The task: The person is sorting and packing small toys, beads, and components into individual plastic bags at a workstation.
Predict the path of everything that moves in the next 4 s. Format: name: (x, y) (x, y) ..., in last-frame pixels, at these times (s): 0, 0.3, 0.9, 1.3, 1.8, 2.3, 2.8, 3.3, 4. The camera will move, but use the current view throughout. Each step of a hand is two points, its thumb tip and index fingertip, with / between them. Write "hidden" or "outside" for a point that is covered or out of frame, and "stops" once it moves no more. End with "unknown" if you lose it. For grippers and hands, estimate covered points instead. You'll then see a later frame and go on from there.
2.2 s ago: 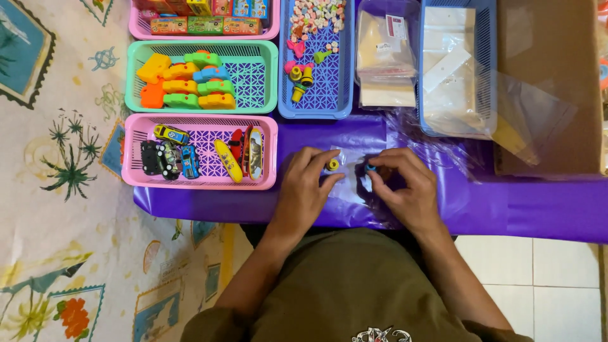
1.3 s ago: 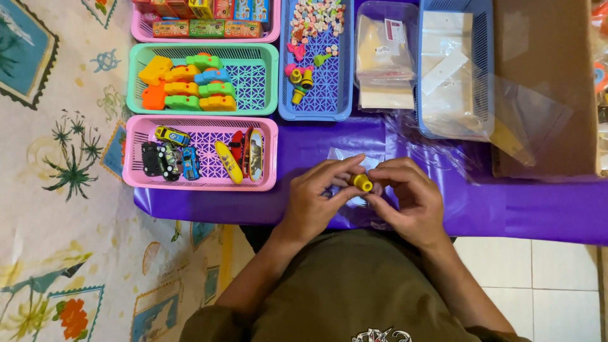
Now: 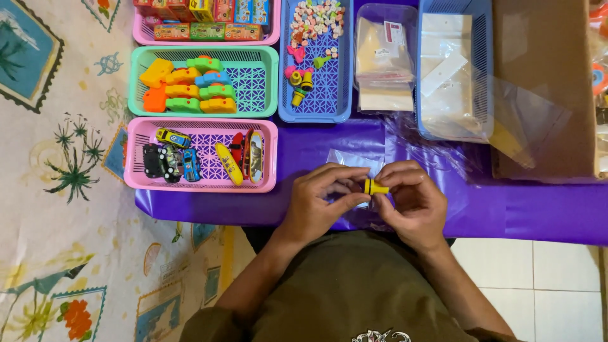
yellow toy stamp: (375, 187) (378, 190) (371, 190) (387, 182) (388, 171) (381, 184) (378, 184) hidden hidden
blue toy stamp: hidden hidden hidden hidden (357, 173) (366, 174) (369, 176) (407, 167) (385, 186)
small clear plastic bag: (353, 173) (353, 173) (353, 173) (353, 173) (353, 173) (353, 173) (353, 173) (376, 181) (377, 186)
left hand: (369, 194)/(367, 168) (371, 194)/(372, 176) (371, 193)/(374, 171) (366, 186)/(369, 159) (361, 179)/(362, 166) (370, 181)/(367, 168) (371, 185)/(366, 172) (367, 190)/(367, 184) (366, 181)/(364, 177)
right hand: (375, 192)/(385, 180) (374, 193)/(384, 180) (367, 199)/(381, 182) (392, 183)/(404, 170) (391, 177)/(397, 167) (374, 191)/(382, 171) (368, 192)/(375, 171) (405, 176)/(415, 160) (396, 185)/(390, 179)

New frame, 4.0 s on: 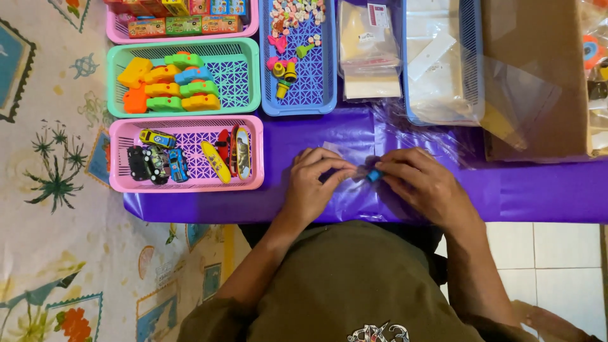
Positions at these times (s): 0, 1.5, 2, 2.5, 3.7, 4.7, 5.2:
yellow toy stamp: hidden (356, 182) (359, 184) (355, 183) (356, 172) (337, 182) (334, 178)
blue toy stamp: (373, 176) (348, 171) (352, 172) (344, 169) hidden (332, 166) (328, 166)
small clear plastic bag: (354, 179) (346, 182) (346, 185) (340, 187) (338, 183) (330, 185) (325, 187)
left hand: (355, 171)/(352, 167) (349, 176)/(350, 166) (351, 178)/(351, 166) (350, 178)/(351, 159) (346, 169)/(349, 160) (343, 167)/(344, 149) (337, 196)/(328, 156)
right hand: (385, 174)/(378, 168) (365, 183)/(357, 179) (359, 177)/(358, 172) (353, 173)/(354, 175) (362, 177)/(360, 169) (351, 182)/(346, 176) (342, 190)/(341, 181)

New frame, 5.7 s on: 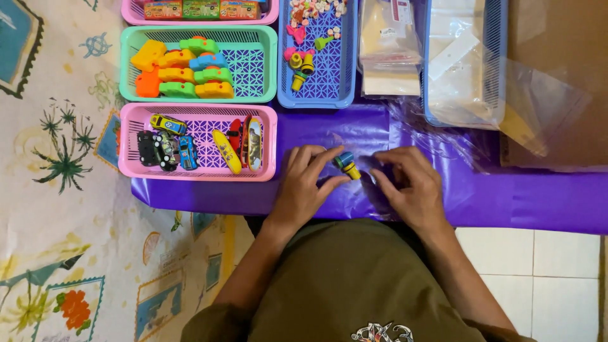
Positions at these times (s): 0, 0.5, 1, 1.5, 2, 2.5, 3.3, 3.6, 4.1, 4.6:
yellow toy stamp: (351, 171) (357, 170) (369, 162) (364, 161) (368, 165) (373, 163) (368, 163) (370, 169) (362, 161) (370, 162)
blue toy stamp: (344, 160) (346, 160) (349, 157) (346, 156) (350, 156) (350, 160) (350, 166) (349, 174) (345, 164) hidden
small clear plastic bag: (354, 176) (359, 174) (369, 158) (359, 157) (363, 160) (366, 157) (362, 153) (360, 159) (354, 153) (363, 155)
left hand: (349, 179)/(342, 147) (350, 176)/(353, 138) (360, 172)/(357, 152) (356, 163)/(348, 147) (363, 166)/(359, 148) (361, 162)/(360, 152) (343, 145)/(345, 143) (343, 145)/(344, 141) (336, 141)/(338, 139) (363, 161)/(358, 147)
right hand: (373, 170)/(376, 155) (373, 164)/(376, 158) (393, 148)/(391, 121) (374, 156)/(374, 149) (376, 156)/(378, 151) (381, 148)/(381, 143) (375, 160)/(382, 137) (379, 155)/(382, 152) (371, 160)/(374, 150) (379, 156)/(378, 151)

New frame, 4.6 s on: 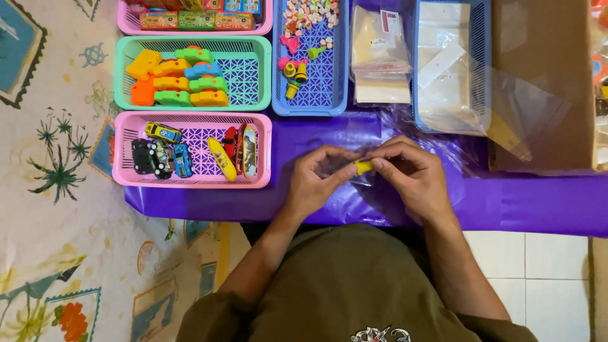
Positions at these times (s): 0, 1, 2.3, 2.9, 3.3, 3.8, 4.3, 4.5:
yellow toy stamp: (363, 167) (360, 179) (350, 170) (347, 176) (358, 172) (361, 175) (361, 177) (361, 183)
small clear plastic bag: (355, 161) (351, 165) (337, 164) (342, 164) (354, 154) (353, 156) stops
left hand: (355, 166)/(350, 153) (363, 179)/(359, 161) (347, 162)/(334, 137) (348, 160)/(332, 132) (345, 164)/(346, 154) (340, 160)/(336, 151) (330, 155)/(330, 154) (333, 161)/(330, 160)
right hand: (371, 161)/(370, 156) (362, 165)/(363, 160) (365, 167)/(365, 163) (358, 170)/(360, 165) (367, 165)/(372, 167) (374, 165)/(378, 166) (379, 157)/(378, 165) (377, 161)/(379, 171)

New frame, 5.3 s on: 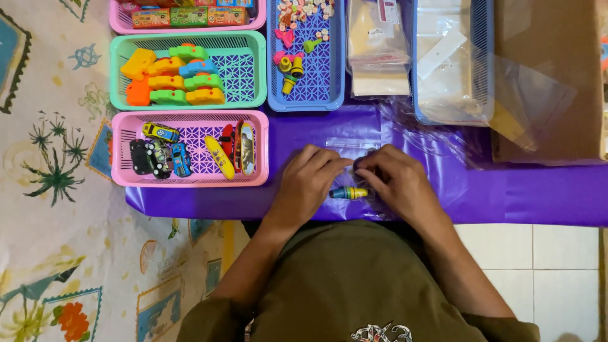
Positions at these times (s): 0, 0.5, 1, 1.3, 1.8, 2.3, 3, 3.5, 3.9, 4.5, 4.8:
small clear plastic bag: (351, 171) (346, 170) (340, 174) (339, 173) (340, 180) (341, 179) (344, 167) (351, 166) stops
left hand: (342, 167)/(347, 164) (340, 168)/(343, 169) (344, 184)/(340, 173) (344, 185)/(340, 172) (344, 187)/(334, 180) (346, 189)/(337, 176) (347, 189)/(344, 163) (346, 189)/(346, 164) (344, 187)/(345, 165) stops
right hand: (355, 172)/(357, 166) (353, 167)/(354, 163) (327, 148)/(327, 144) (327, 142)/(328, 140) (324, 155)/(328, 152) (327, 148)/(330, 142) (454, 123)/(457, 124) (401, 120)/(402, 118) (416, 110)/(415, 100) (426, 116)/(405, 119) (418, 124)/(413, 119)

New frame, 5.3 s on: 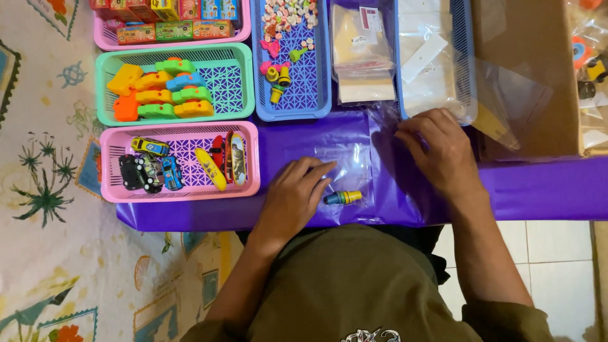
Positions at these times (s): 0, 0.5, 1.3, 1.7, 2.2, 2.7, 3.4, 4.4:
left hand: (328, 180)/(336, 166) (403, 165)/(410, 147) (406, 142)/(407, 135) (399, 138)/(399, 128) (393, 142)/(398, 123) (395, 146)/(397, 131) (403, 160)/(407, 144) (411, 162)/(409, 158)
right hand: (399, 130)/(400, 126) (407, 119)/(413, 117) (425, 122)/(428, 124) (419, 139)/(414, 136) (427, 142)/(415, 139) (433, 139)/(411, 138) (448, 133)/(441, 128) (452, 137)/(439, 141)

